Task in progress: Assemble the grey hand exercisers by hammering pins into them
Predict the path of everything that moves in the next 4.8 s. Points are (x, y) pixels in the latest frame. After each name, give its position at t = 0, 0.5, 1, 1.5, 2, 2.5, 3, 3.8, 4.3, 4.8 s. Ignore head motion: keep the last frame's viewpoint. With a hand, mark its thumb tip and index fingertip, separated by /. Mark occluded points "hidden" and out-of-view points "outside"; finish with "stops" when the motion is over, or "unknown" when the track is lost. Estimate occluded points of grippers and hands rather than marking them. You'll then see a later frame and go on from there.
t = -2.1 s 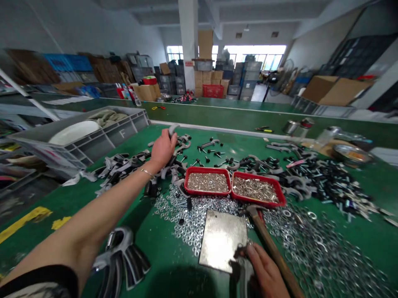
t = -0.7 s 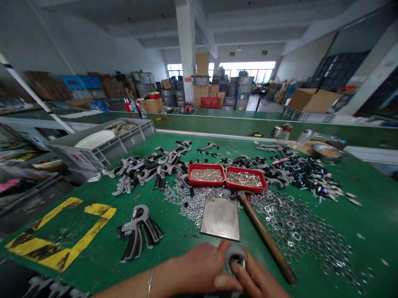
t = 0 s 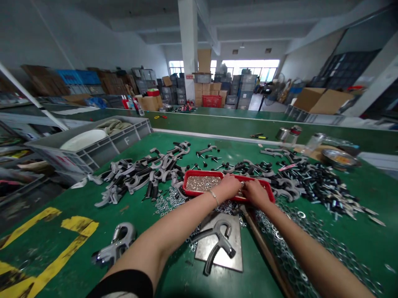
wooden-handled claw hammer: (262, 246) (262, 246) (262, 246) (262, 246) (262, 227) (247, 241) (280, 266) (255, 263) stops
red-handled screwdriver: (253, 217) (253, 217) (253, 217) (253, 217) (253, 217) (253, 217) (253, 217) (235, 217) (230, 220) (232, 215)
left hand: (237, 188)/(237, 191) (238, 187)/(239, 189) (234, 193)/(237, 193) (216, 225)/(215, 229) (222, 234)/(220, 236) (221, 249)/(216, 218) (216, 237)/(208, 212) (210, 246)/(210, 229) stops
right hand: (243, 190)/(243, 190) (249, 185)/(251, 186) (233, 222)/(234, 226) (230, 226)/(231, 229) (257, 236)/(260, 238) (250, 255)/(252, 262) (284, 265)/(283, 275) (228, 216)/(230, 217) (219, 221)/(223, 221) (225, 214)/(226, 218)

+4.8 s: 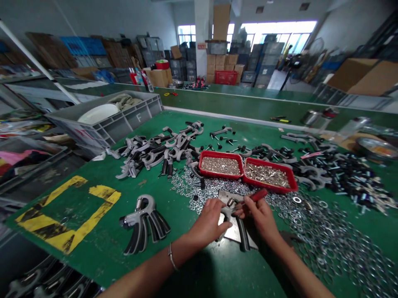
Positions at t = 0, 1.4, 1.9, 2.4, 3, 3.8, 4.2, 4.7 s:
red-handled screwdriver: (254, 199) (253, 198) (241, 189) (257, 192) (249, 202) (273, 204) stops
left hand: (229, 224)/(228, 209) (230, 223)/(228, 209) (230, 224)/(228, 210) (231, 226)/(227, 209) (231, 225)/(228, 210) (233, 214)/(227, 206) (227, 202)/(227, 203) (237, 214)/(233, 213)
right hand: (247, 197)/(246, 201) (247, 198)/(246, 200) (239, 187)/(238, 196) (249, 195)/(250, 197) (239, 205)/(239, 205) (280, 203)/(284, 204) (243, 227)/(235, 220) (248, 223)/(239, 217)

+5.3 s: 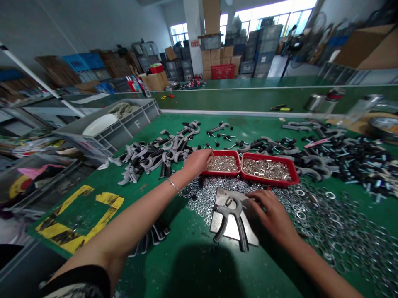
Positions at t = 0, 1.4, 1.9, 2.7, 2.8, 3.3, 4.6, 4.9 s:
wooden-handled claw hammer: (296, 251) (296, 251) (296, 251) (296, 251) (296, 251) (296, 251) hidden (272, 238)
left hand: (211, 162)/(213, 161) (233, 209)/(228, 209) (230, 210)/(227, 210) (231, 213)/(230, 213) (228, 213)/(231, 214) (223, 201)/(228, 202) (212, 161)/(214, 161) (212, 162)/(214, 162)
right hand: (249, 201)/(245, 197) (247, 211)/(249, 214) (237, 212)/(237, 215) (234, 213)/(231, 215) (234, 215)/(230, 214) (239, 223)/(227, 213) unknown

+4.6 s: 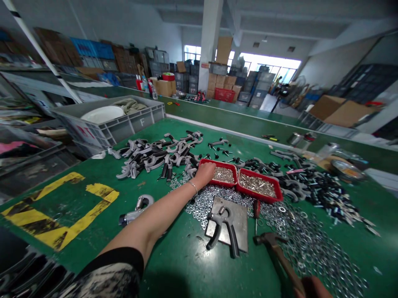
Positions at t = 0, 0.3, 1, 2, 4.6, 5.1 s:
grey and black hand exerciser: (223, 223) (223, 223) (223, 223) (223, 224) (148, 209) (148, 209)
wooden-handled claw hammer: hidden (264, 240) (266, 241) (265, 242) (265, 267) (265, 267)
left hand: (214, 169)/(215, 170) (216, 170)/(217, 170) (227, 200)/(227, 202) (225, 203)/(223, 205) unknown

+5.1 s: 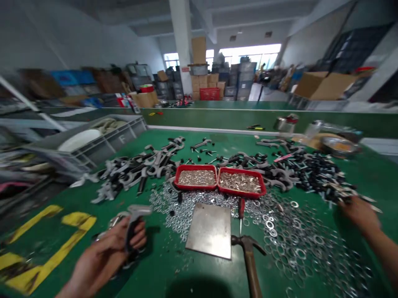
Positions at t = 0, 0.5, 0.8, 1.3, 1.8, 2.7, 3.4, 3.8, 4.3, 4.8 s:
grey and black exerciser handle half: (134, 223) (175, 238) (172, 240) (184, 285) outside outside (190, 287) (197, 295) outside (208, 279)
small steel spring: hidden (300, 228) (225, 267) (201, 296) outside outside (185, 260) (194, 270) (193, 274) (202, 251)
black adjustment screw: hidden hidden hidden hidden hidden hidden hidden hidden outside (217, 277)
left hand: (131, 244)/(145, 228) (164, 242)/(173, 238) (164, 240)/(172, 238) outside/(202, 283) outside outside (196, 265)/(201, 271) (203, 280)/(209, 282) (203, 282)/(207, 273) (211, 261)/(215, 259)
right hand: (332, 198)/(339, 205) (290, 233)/(286, 226) (228, 267)/(230, 265) (206, 284)/(210, 292) outside outside outside/(297, 297) outside outside/(208, 295) (237, 277)/(229, 257)

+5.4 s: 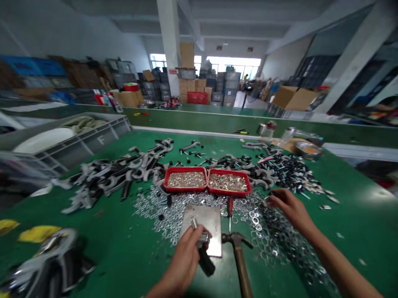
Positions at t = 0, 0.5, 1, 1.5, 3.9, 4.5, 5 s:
wooden-handled claw hammer: (241, 265) (241, 265) (241, 265) (241, 265) (237, 247) (240, 250) (241, 251)
grey and black exerciser handle half: (204, 246) (194, 282) (195, 281) (191, 292) (191, 225) stops
small steel spring: (195, 223) (184, 250) (190, 257) (187, 260) (203, 220) stops
black adjustment screw: (206, 238) (213, 272) (205, 281) (206, 287) (196, 237) stops
left hand: (203, 228)/(206, 236) (189, 260)/(198, 264) (194, 275)/(195, 273) (187, 278)/(190, 282) (223, 185)/(222, 180) (194, 203)/(196, 203) (195, 213)/(191, 218)
right hand: (267, 199)/(266, 197) (216, 294)/(210, 279) (203, 293)/outside outside (240, 268)/(239, 251) (240, 265)/(240, 256) (238, 260)/(236, 267)

